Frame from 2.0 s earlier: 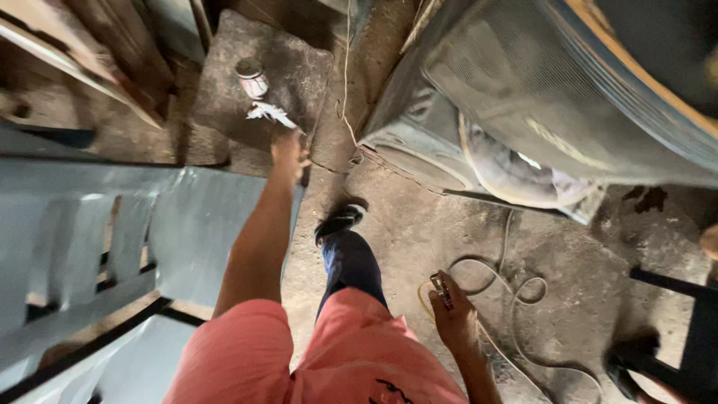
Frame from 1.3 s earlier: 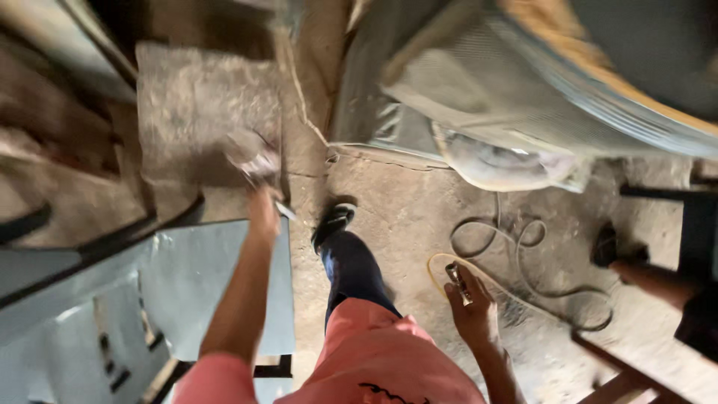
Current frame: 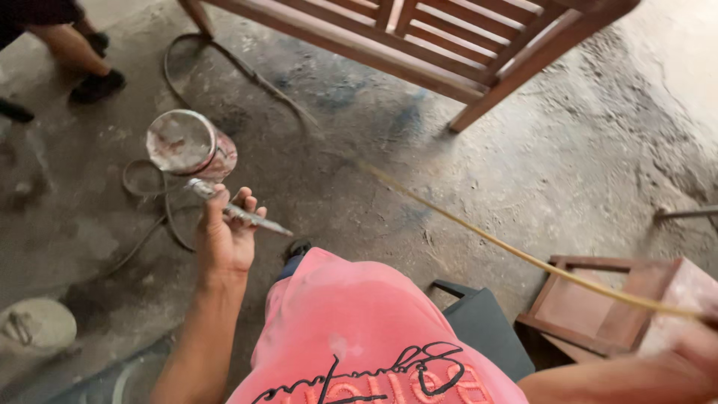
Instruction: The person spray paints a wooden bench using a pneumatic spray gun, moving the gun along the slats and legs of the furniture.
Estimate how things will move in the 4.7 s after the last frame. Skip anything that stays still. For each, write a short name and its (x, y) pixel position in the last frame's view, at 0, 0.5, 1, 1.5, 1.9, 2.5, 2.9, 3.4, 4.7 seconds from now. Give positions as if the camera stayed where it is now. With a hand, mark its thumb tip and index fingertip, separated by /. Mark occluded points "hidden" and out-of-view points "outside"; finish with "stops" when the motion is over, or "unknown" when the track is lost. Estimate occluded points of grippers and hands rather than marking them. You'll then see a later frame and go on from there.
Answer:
metal spray gun with paint cup: (204, 174) (399, 84) (405, 55) (371, 54) (335, 74) (253, 126) (234, 180) (204, 226) (139, 289)
long yellowish air hose: hidden (402, 190) (424, 167) (416, 100) (406, 101) (349, 116) (329, 148) (336, 134) (217, 184)
left hand: (222, 193)/(221, 191) (403, 99)/(400, 117) (402, 57)/(406, 80) (374, 61)/(376, 82) (336, 82)/(348, 97) (262, 137)/(279, 143) (248, 185)/(266, 189) (211, 226)/(236, 221) (160, 278)/(153, 272)

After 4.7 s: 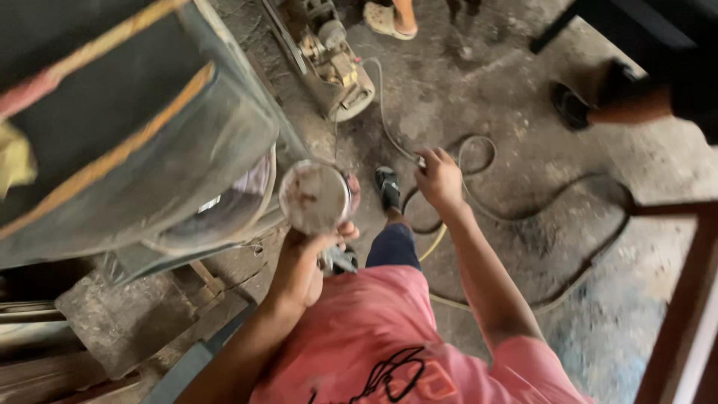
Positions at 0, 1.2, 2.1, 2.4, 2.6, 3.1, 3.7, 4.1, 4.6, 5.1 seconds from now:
metal spray gun with paint cup: (321, 208) (274, 230) (443, 213) (600, 403) outside outside outside outside outside hidden
long yellowish air hose: (438, 241) (392, 188) outside outside outside outside outside outside outside (445, 341)
left hand: (332, 234)/(339, 220) (287, 199)/(286, 192) (437, 235)/(436, 238) outside outside outside outside outside outside (477, 299)/(479, 295)
right hand: (421, 168)/(418, 151) (345, 104)/(345, 97) (501, 372)/(521, 359) outside outside outside outside outside outside unknown

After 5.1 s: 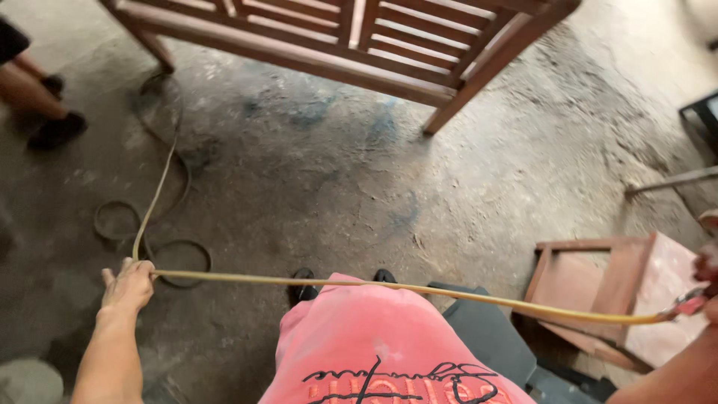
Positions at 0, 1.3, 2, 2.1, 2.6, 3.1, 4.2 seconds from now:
metal spray gun with paint cup: hidden (543, 147) (406, 138) (433, 137) (339, 168) (214, 213) (268, 164)
long yellowish air hose: (224, 277) (328, 231) (328, 211) (321, 220) (254, 246) (203, 266) (270, 208)
wooden bench with slatted back: (331, 34) (331, 34) (331, 34) (331, 34) (331, 34) (281, 25) (311, 22)
left hand: (154, 276)/(156, 270) (477, 227)/(478, 210) (407, 219)/(412, 209) (414, 218)/(420, 194) (364, 180)/(365, 183) (242, 212)/(240, 213) (292, 161)/(294, 166)

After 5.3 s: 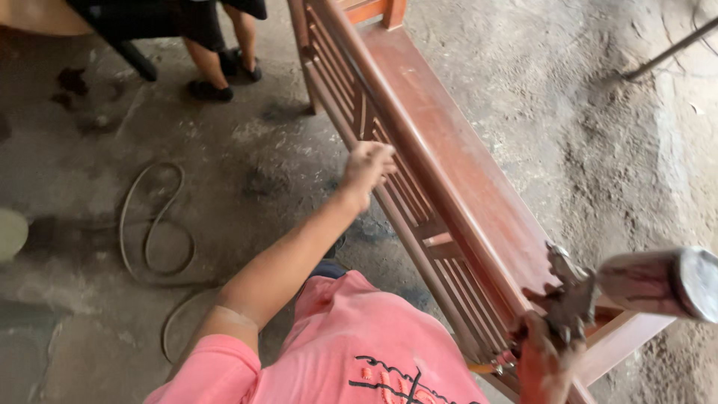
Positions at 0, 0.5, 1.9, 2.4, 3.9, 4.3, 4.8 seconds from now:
metal spray gun with paint cup: (595, 292) (556, 236) (505, 199) (508, 170) (417, 161) (451, 215) (499, 363)
long yellowish air hose: (191, 297) (212, 153) hidden hidden (362, 117) (370, 148) (365, 221)
wooden bench with slatted back: (432, 191) (416, 149) (428, 178) (432, 170) (426, 111) (411, 101) (411, 101)
left hand: (395, 148)/(390, 148) (342, 68)/(358, 84) (388, 88)/(388, 103) (402, 90)/(401, 104) outside (476, 84)/(500, 62) (440, 167)/(456, 135)
right hand: (523, 303)/(533, 289) (509, 250)/(525, 242) (474, 210)/(482, 206) (481, 181)/(486, 177) (386, 182)/(395, 173) (410, 227)/(428, 218) (460, 353)/(467, 346)

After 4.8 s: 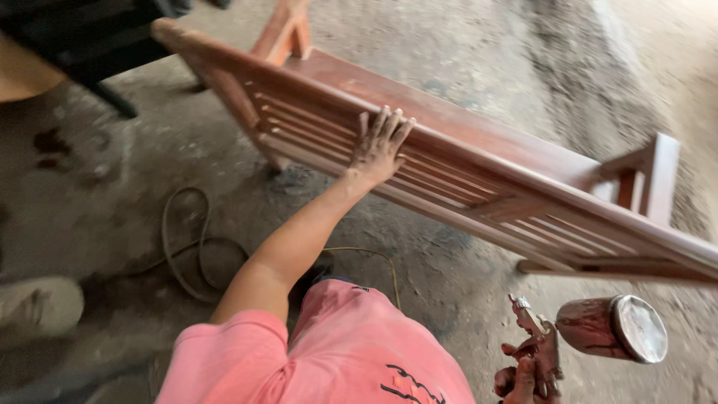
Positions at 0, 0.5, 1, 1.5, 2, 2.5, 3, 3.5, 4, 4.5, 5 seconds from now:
metal spray gun with paint cup: (567, 334) (485, 228) (381, 224) (382, 238) (390, 227) (338, 217) (350, 224) (346, 232) (342, 229) (360, 192) (365, 187)
long yellowish air hose: (376, 254) (382, 274) (274, 266) (280, 244) (305, 247) (298, 242) (294, 242) (287, 240) (298, 246) (271, 277) (273, 279)
left hand: (417, 163)/(417, 124) (342, 254)/(338, 233) (361, 309)/(374, 308) (347, 311)/(354, 312) (354, 316)/(374, 290) (343, 289)/(353, 275) (342, 295)/(346, 288) (321, 304)/(325, 299) (317, 304)/(323, 295) (341, 282)/(339, 274) (345, 279)/(343, 273)
right hand: (528, 344)/(529, 326) (472, 272)/(461, 265) (357, 283)/(344, 272) (351, 286)/(348, 266) (351, 273)/(359, 250) (306, 274)/(325, 239) (304, 275)/(323, 242) (292, 282)/(307, 257) (301, 281)/(315, 256) (400, 383)/(425, 351) outside/(474, 400)

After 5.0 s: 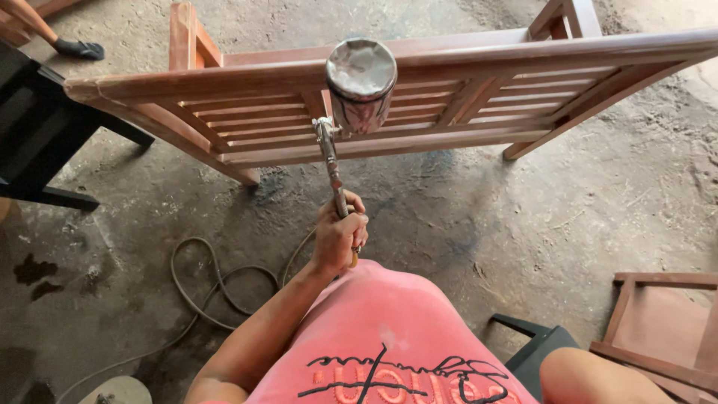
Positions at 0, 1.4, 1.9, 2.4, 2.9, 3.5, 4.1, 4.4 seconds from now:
metal spray gun with paint cup: (342, 126) (473, 166) (455, 170) (422, 164) (426, 163) (445, 168) (448, 176) (443, 182)
long yellowish air hose: (301, 245) (355, 207) (361, 205) (374, 207) (380, 202) (373, 204) (331, 216) (331, 219)
left hand: (364, 218)/(359, 212) (396, 233)/(406, 229) (385, 224)/(402, 223) (372, 227)/(396, 222) (390, 232)/(397, 236) (400, 232)/(410, 236) (400, 250)/(406, 244) (407, 250)/(408, 249)
right hand: (506, 282)/(522, 255) (413, 205)/(424, 182) (399, 211)/(413, 189) (389, 219)/(402, 191) (396, 219)/(412, 191) (405, 217)/(411, 193) (407, 223)/(407, 201) (403, 227)/(401, 207)

